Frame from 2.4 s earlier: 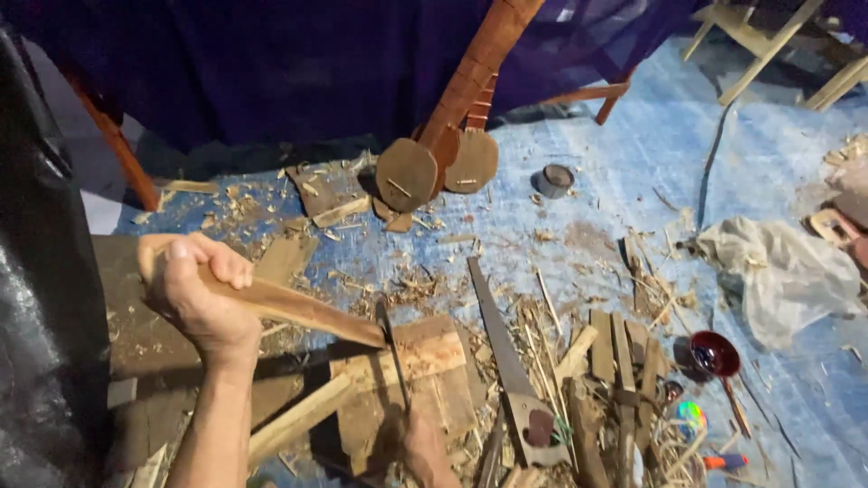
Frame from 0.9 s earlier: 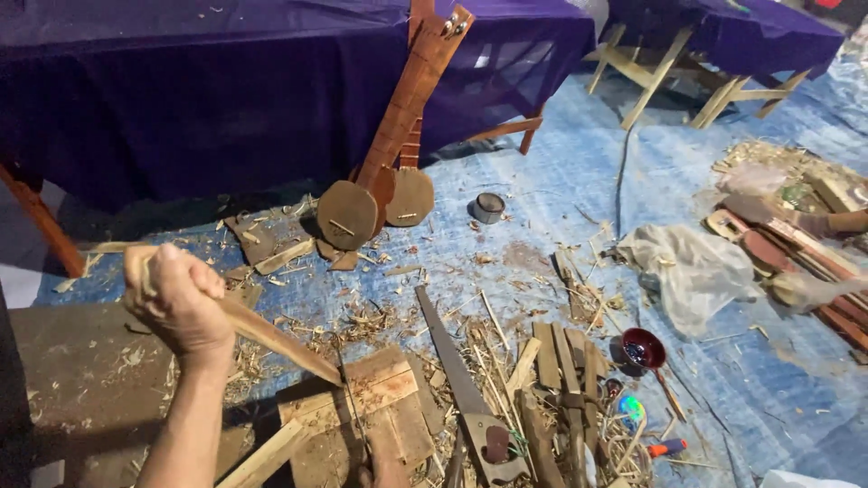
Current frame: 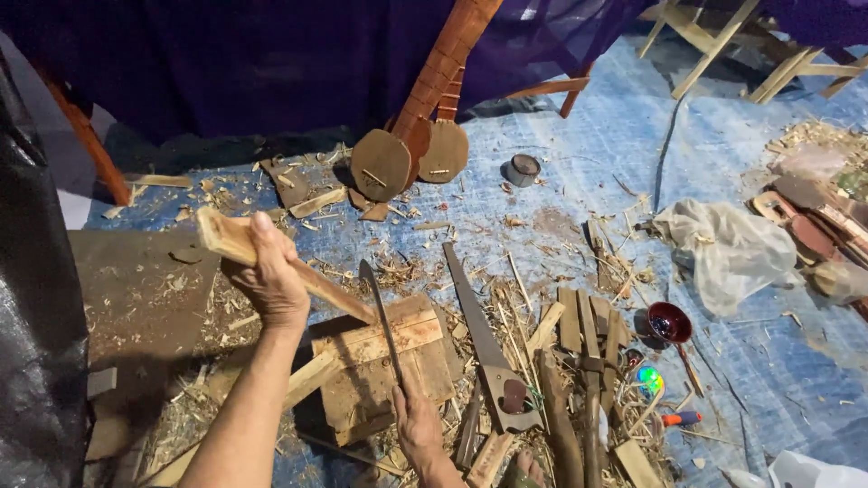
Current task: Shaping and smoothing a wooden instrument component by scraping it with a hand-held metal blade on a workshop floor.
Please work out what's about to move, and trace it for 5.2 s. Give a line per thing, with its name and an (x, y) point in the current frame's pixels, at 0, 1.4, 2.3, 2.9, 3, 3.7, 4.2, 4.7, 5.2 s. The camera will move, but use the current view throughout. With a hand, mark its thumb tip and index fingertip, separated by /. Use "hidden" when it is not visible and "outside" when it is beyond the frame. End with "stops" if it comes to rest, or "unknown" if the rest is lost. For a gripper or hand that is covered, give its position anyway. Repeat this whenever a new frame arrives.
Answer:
long tapered wooden piece: (292, 268) (292, 245) (197, 277) (182, 277) (179, 279) (190, 268) (263, 253) (279, 234) (288, 231)
hooked metal blade with long handle: (395, 359) (392, 368) (419, 351) (419, 351) (419, 351) (415, 351) (409, 351) (382, 373) (379, 359)
left hand: (260, 218)/(268, 229) (266, 191)/(281, 213) outside outside outside (81, 197)/(110, 235) (225, 184)/(241, 209) (250, 169)/(255, 180) (264, 164)/(274, 177)
right hand: (395, 389)/(400, 363) (395, 400)/(393, 380) (414, 312)/(418, 286) (432, 303)/(436, 295) (433, 304)/(433, 299) (420, 356)/(440, 343) (409, 371)/(418, 361) (380, 393)/(385, 400) (376, 379)/(379, 388)

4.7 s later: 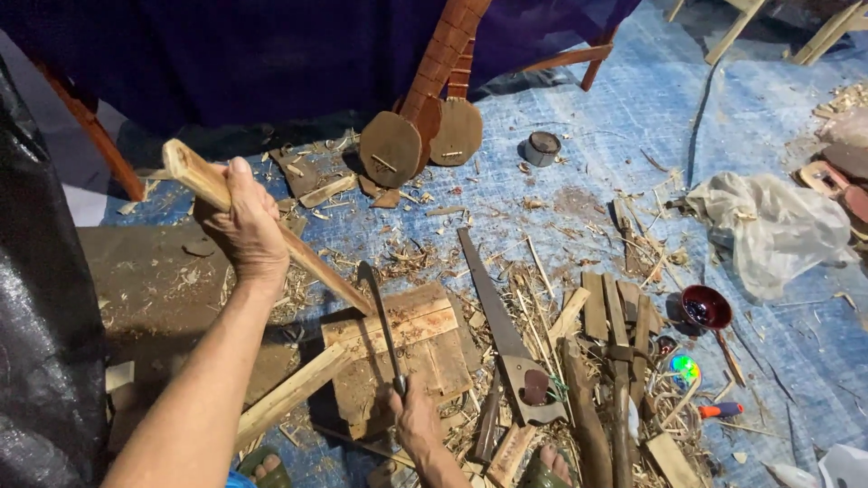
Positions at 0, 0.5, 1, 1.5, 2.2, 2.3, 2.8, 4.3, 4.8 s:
long tapered wooden piece: (274, 230) (281, 227) (287, 220) (285, 218) (283, 207) (288, 216) (285, 225) (275, 215) (269, 216)
hooked metal blade with long handle: (395, 366) (390, 352) (390, 351) (393, 357) (387, 348) (385, 354) (393, 368) (392, 377) (389, 369)
left hand: (239, 165)/(246, 176) (251, 159)/(264, 172) (269, 156)/(275, 166) (270, 154)/(278, 166) (270, 148)/(277, 158) (273, 148)/(280, 158) (267, 157)/(274, 166) (245, 138)/(256, 151) (240, 146)/(248, 157)
right hand: (392, 386)/(398, 393) (388, 372)/(392, 381) (387, 372)/(393, 380) (389, 377)/(395, 378) (388, 379)/(391, 375) (381, 376)/(389, 377) (392, 397)/(394, 393) (390, 402)/(396, 399) (391, 401)/(390, 392)

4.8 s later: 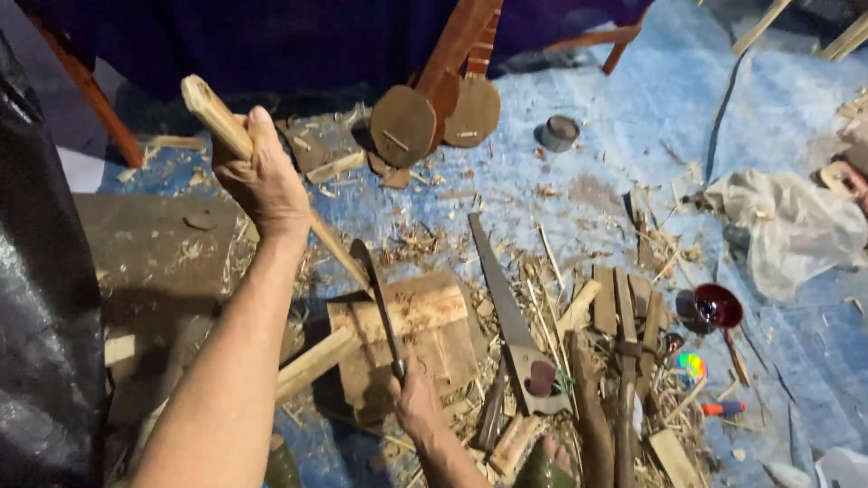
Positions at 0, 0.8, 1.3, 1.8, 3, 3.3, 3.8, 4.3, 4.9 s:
long tapered wooden piece: (281, 190) (263, 216) (256, 209) (248, 201) (186, 259) (204, 261) (205, 267) (196, 270) (217, 260)
hooked metal blade with long handle: (393, 350) (401, 330) (387, 340) (394, 348) (446, 377) stops
left hand: (252, 112)/(260, 124) (223, 147)/(232, 165) (216, 155)/(227, 171) (202, 138)/(221, 167) outside outside outside outside outside
right hand: (394, 381)/(393, 372) (399, 353)/(401, 360) (383, 375)/(395, 359) (390, 383)/(399, 374) (454, 294)/(428, 286) (457, 304)/(467, 275) (466, 300)/(467, 293) (468, 299)/(468, 295) (506, 296)/(502, 293)

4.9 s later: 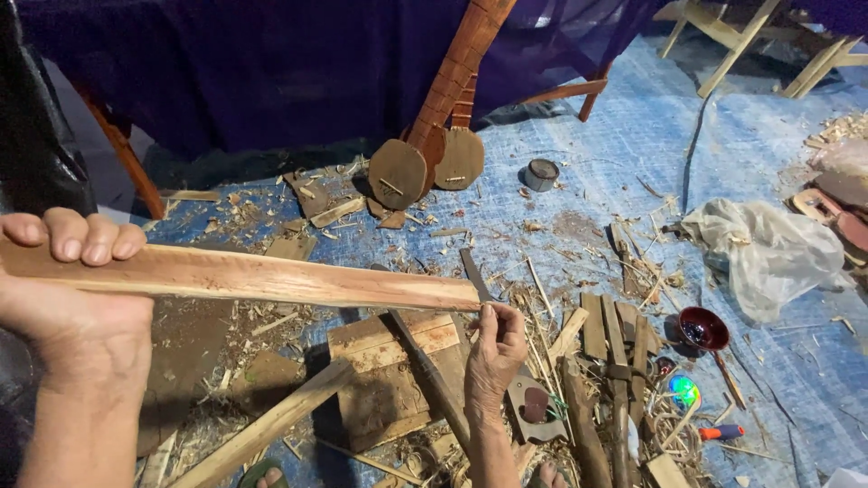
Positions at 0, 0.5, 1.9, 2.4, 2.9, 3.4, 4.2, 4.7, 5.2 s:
long tapered wooden piece: (237, 277) (226, 281) (133, 180) (173, 176) (216, 178) (232, 190) (182, 223) (189, 247) (208, 253)
left hand: outside/(28, 248) (1, 240)/outside (118, 222)/(219, 192) (199, 197)/(233, 204) (269, 202)/(258, 214) (276, 202)/(265, 213) (234, 213)/(241, 221) (225, 223)/(227, 229) (249, 233)/(253, 243)
right hand: (486, 309)/(483, 307) (490, 318)/(501, 309) (422, 316)/(372, 337) (359, 341)/(353, 313) (379, 341)/(373, 348) (372, 359)/(365, 343) (403, 331)/(394, 340) (414, 345)/(413, 320) (403, 342)/(404, 354)

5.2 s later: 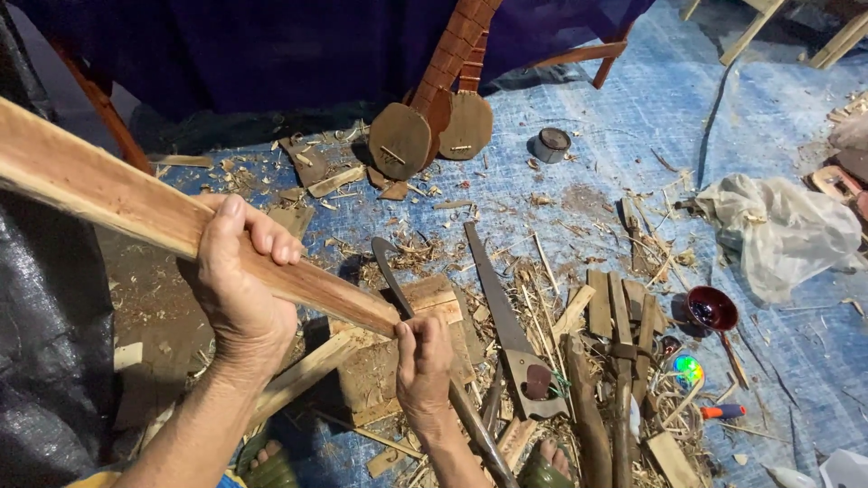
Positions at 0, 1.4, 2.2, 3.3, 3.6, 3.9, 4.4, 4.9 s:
long tapered wooden piece: (190, 228) (241, 231) (203, 301) (194, 314) (187, 311) (180, 312) (180, 314) (196, 308)
small dark red sandpaper piece: (537, 381) (542, 375) hidden (256, 297) (351, 311) hidden hidden hidden
left hand: (234, 208)/(238, 220) (323, 246)/(329, 250) (90, 276)/(121, 264) (84, 298)/(123, 301) (78, 291)/(114, 304) (61, 290)/(117, 315) (67, 290)/(117, 317) (99, 292)/(130, 287)
right hand: (402, 323)/(402, 336) (524, 362)/(562, 368) (334, 299)/(336, 287) (252, 352)/(240, 339) (352, 340)/(354, 311) (334, 336)/(332, 304) (310, 334)/(299, 317) (255, 334)/(252, 307)

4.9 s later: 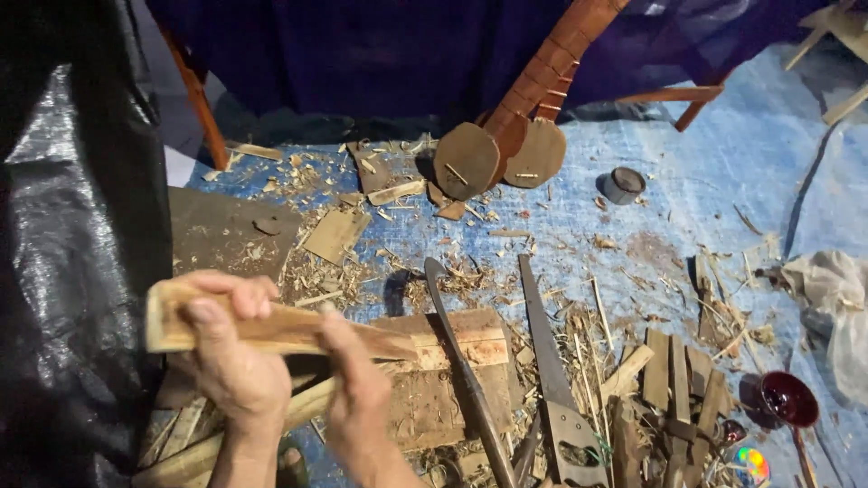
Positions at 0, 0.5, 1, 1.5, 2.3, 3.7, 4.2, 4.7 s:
long tapered wooden piece: (282, 328) (266, 325) (262, 321) (273, 320) (279, 307) (304, 279) (318, 276) (343, 264)
small dark red sandpaper piece: hidden hidden (398, 331) (402, 333) (408, 335) hidden hidden (422, 323)
left hand: (202, 305)/(224, 296) (202, 301)/(230, 291) (162, 275)/(202, 298) (187, 274)/(226, 306) (184, 256)/(220, 279) (265, 221)/(300, 169) (272, 212)/(293, 234) (257, 195)/(273, 219)
right hand: (320, 350)/(322, 322) (383, 351)/(376, 318) (385, 366)/(400, 330) (366, 357)/(361, 325) (414, 363)/(403, 333) (307, 291)/(293, 248) (371, 346)/(366, 285) (424, 368)/(419, 316)

